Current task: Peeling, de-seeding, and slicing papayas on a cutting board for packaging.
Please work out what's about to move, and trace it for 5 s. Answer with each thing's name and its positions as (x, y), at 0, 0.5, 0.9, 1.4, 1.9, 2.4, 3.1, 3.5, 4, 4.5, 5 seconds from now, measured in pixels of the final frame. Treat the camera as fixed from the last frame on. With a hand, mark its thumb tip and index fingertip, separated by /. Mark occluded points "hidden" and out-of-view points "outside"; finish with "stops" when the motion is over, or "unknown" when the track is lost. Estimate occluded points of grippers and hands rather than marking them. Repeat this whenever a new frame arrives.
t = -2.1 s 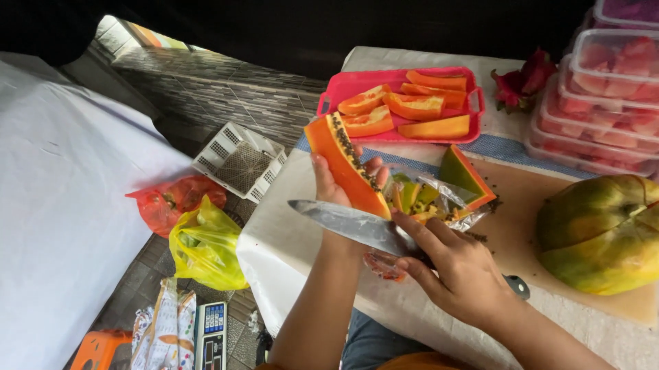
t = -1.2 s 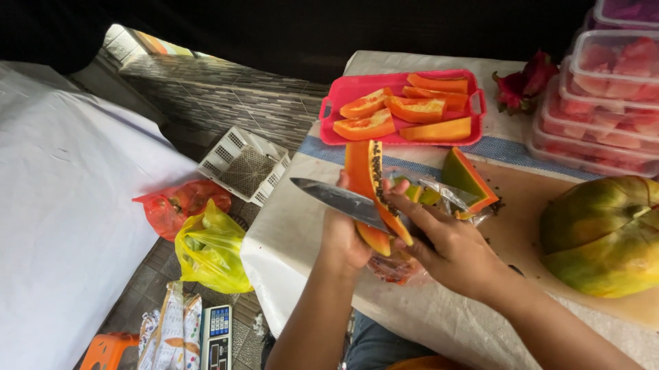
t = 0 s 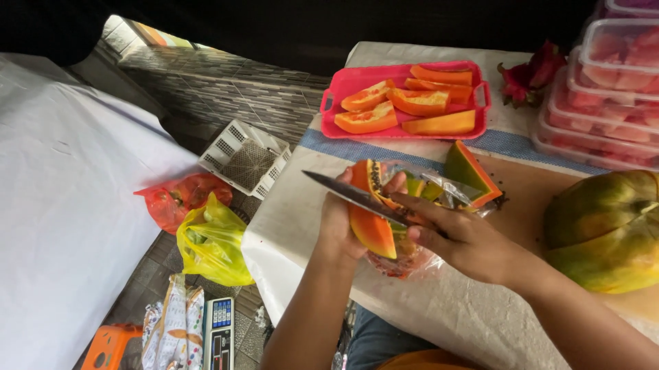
kitchen knife with black handle: (393, 216) (398, 206) (397, 211) (402, 203) (448, 221) (434, 205) (403, 222) (400, 214) (396, 210) (425, 208) (435, 220)
slim papaya slice: (368, 211) (376, 224) (377, 231) (384, 245) (346, 202) (349, 204) (372, 195) (376, 204) (380, 215) (368, 222) (376, 202)
left hand: (349, 164)/(383, 164) (362, 172)/(386, 172) (365, 180)/(384, 182) (378, 194)/(394, 198) (339, 167)/(357, 163) (349, 168)/(374, 171) (334, 158)/(355, 146) (342, 159)/(368, 154) (347, 164)/(377, 159) (341, 166)/(380, 167) (319, 177)/(342, 156)
right hand: (404, 229)/(388, 194) (404, 220)/(395, 190) (409, 215)/(398, 194) (404, 220)/(402, 190) (429, 211)/(405, 184) (433, 204)/(421, 188) (423, 237)/(402, 208) (413, 227)/(395, 194) (406, 225)/(393, 186) (432, 213)/(412, 180) (417, 243)/(411, 237)

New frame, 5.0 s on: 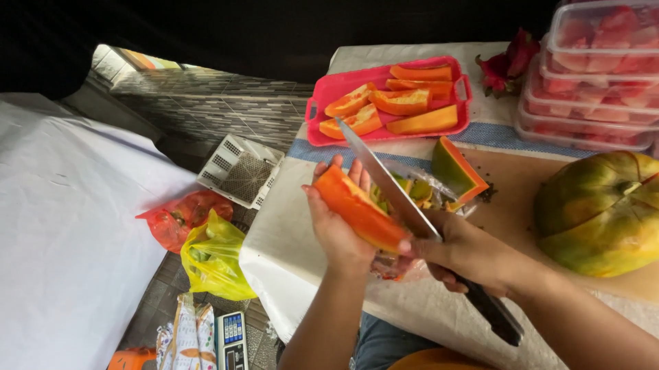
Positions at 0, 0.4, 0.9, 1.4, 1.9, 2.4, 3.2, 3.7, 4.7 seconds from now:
kitchen knife with black handle: (417, 223) (477, 194) (431, 253) (391, 264) (377, 265) (374, 259) (368, 228) (359, 194) hidden
slim papaya slice: (359, 210) (402, 196) (369, 203) (371, 207) (368, 221) (367, 229) (373, 253) (372, 249) (309, 239)
left hand: (302, 189)/(323, 166) (347, 184)/(355, 159) (337, 164)/(347, 182) (340, 165)/(351, 177) (346, 174)/(358, 182) (358, 180)/(366, 188) (352, 188)/(380, 196) (350, 186)/(379, 190) (292, 194)/(311, 193)
right hand: (401, 247)/(396, 241) (443, 221)/(433, 199) (437, 274)/(421, 205) (400, 286)/(400, 226) (392, 287)/(386, 232) (387, 285)/(386, 223) (385, 255)/(385, 212) (369, 214)/(357, 173) (351, 292)/(327, 247)

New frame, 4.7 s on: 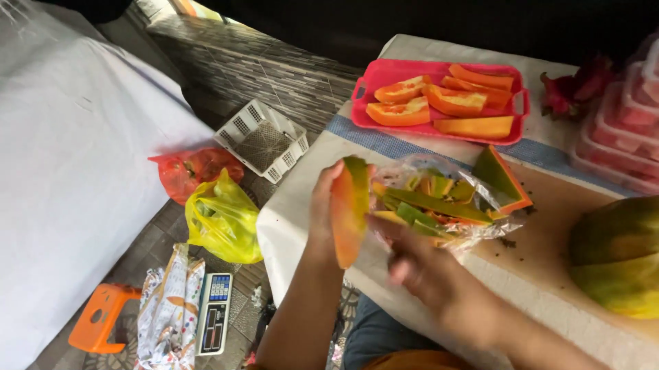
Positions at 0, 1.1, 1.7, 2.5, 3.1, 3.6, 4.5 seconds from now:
kitchen knife with black handle: hidden (391, 240) (396, 217) (406, 209) (390, 203) (432, 214) (525, 202)
slim papaya slice: (349, 211) (376, 212) (384, 236) (395, 247) (378, 257) (312, 182) (430, 117)
left hand: (344, 163)/(361, 166) (369, 179)/(368, 169) (385, 186)/(399, 176) (426, 249)/(423, 186) (399, 273)/(410, 189) (321, 173)/(318, 129) (379, 204)/(360, 215)
right hand: (401, 266)/(373, 221) (394, 266)/(403, 202) (428, 241)/(408, 197) (419, 240)/(425, 176) (399, 222)/(400, 201) (443, 172)/(390, 206) (515, 211)/(521, 217)

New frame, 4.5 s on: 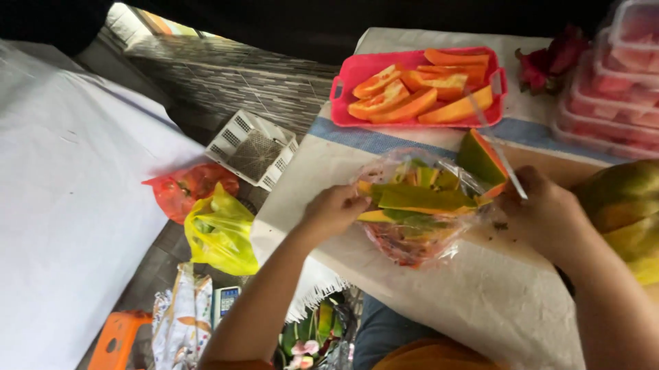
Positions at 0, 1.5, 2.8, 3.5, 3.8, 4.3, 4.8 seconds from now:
kitchen knife with black handle: (513, 179) outside hidden (479, 174) (483, 131) (458, 229) (479, 243)
thick pointed papaya wedge: (482, 163) (465, 172) (383, 167) (385, 210) (384, 220) (383, 167) (365, 175)
clear plastic bag of papaya scraps: (417, 209) (433, 210) (433, 210) (433, 210) (429, 202) (437, 200) (437, 200)
left hand: (369, 200)/(352, 213) (509, 171)/(483, 144) (366, 142)/(423, 147) (365, 177)/(389, 184) (374, 186)/(385, 180) (352, 141)/(377, 135) (345, 161)/(344, 134)
right hand: (504, 190)/(512, 195) outside unknown

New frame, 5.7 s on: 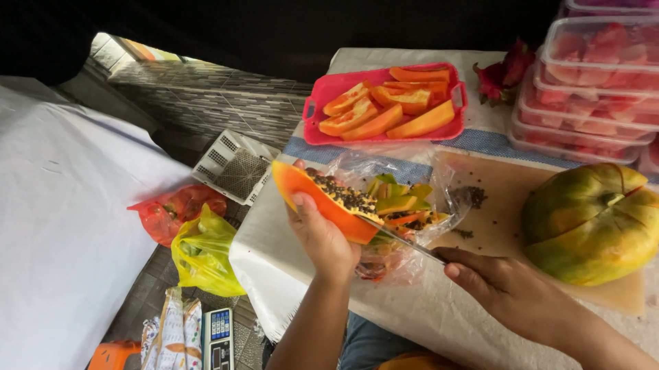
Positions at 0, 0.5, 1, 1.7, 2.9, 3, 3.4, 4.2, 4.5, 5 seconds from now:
kitchen knife with black handle: (426, 253) (426, 252) (430, 239) (435, 250) (429, 238) (431, 239) (433, 242) (445, 237) (459, 269) (443, 240)
thick pointed papaya wedge: (325, 202) (327, 199) (335, 197) (334, 191) (349, 208) (348, 210) (363, 228) (342, 224) (340, 205) (345, 201)
left hand: (296, 198)/(298, 166) (296, 188)/(302, 162) (302, 179)/(317, 168) (302, 171)/(311, 152) (315, 184)/(329, 173) (316, 184)/(332, 172) (334, 193)/(347, 187) (319, 188)/(347, 188) (319, 168)/(348, 179) (336, 164)/(358, 162)
right hand: (447, 268)/(435, 253) (444, 265)/(432, 249) (445, 264)/(450, 224) (461, 264)/(437, 251) (448, 251)/(436, 237) (453, 254)/(438, 239) (445, 258)/(437, 236) (463, 252)/(448, 238) (483, 287)/(469, 256) (463, 264)/(460, 227)

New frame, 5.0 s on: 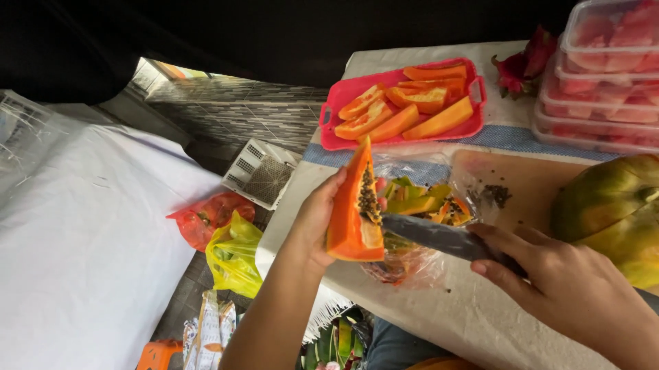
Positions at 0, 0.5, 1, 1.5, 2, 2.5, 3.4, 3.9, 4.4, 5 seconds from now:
kitchen knife with black handle: (458, 243) (464, 223) (477, 212) (465, 240) (446, 261) (440, 247) (426, 248) (421, 242) (423, 243) (418, 240)
thick pointed papaya wedge: (357, 206) (357, 207) (360, 205) (365, 181) (350, 195) (345, 199) (350, 206) (356, 209) (352, 206) (360, 212)
left hand: (346, 170)/(369, 167) (358, 174)/(387, 187) (360, 170)/(384, 174) (333, 157)/(352, 135) (313, 177)/(333, 153) (305, 182)/(334, 169) (306, 184)/(334, 173) (315, 187)/(339, 173) (311, 182)/(340, 172) (319, 186)/(339, 169)
right hand: (480, 267)/(477, 228) (474, 247)/(474, 203) (487, 240)/(497, 199) (495, 251)/(462, 259) (468, 258)/(436, 277) (468, 255)/(439, 269) (454, 253)/(430, 263) (441, 251)/(432, 245) (446, 248)/(441, 275) (438, 248)/(423, 250)

